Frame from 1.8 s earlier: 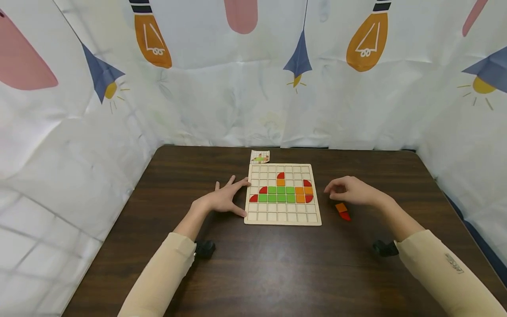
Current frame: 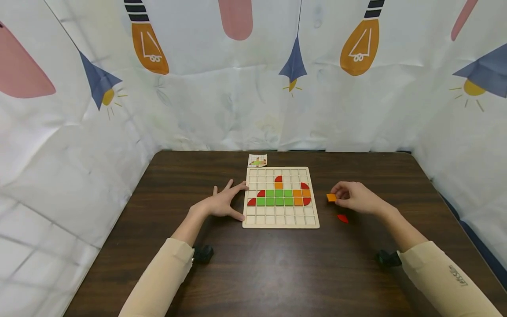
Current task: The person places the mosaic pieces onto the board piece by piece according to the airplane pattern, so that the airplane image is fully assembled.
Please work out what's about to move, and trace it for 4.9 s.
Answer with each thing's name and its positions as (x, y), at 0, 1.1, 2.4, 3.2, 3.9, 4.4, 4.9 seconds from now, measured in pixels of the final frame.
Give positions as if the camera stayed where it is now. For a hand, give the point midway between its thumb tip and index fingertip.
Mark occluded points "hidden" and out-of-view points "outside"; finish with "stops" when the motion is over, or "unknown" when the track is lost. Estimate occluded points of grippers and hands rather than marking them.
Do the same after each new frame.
orange square mosaic tile: (331, 197) (309, 203) (285, 208) (280, 210) stops
right hand: (328, 200) (305, 207) (278, 212) (274, 213) (279, 210) (298, 208) (316, 208)

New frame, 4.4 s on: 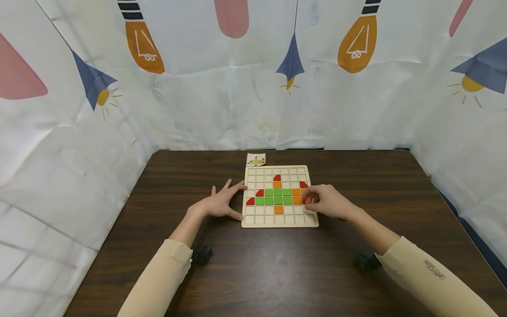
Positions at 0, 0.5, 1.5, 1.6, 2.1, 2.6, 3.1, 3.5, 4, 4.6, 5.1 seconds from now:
red quarter-circle mosaic tile: hidden hidden (341, 215) (342, 215) (341, 216) (336, 213) (327, 212) (317, 212) (309, 212) (296, 215) (287, 217)
right hand: (297, 207) (315, 206) (337, 218) (337, 219) (337, 220) (332, 218) (322, 216) (313, 217) (304, 216) (290, 220) (280, 223)

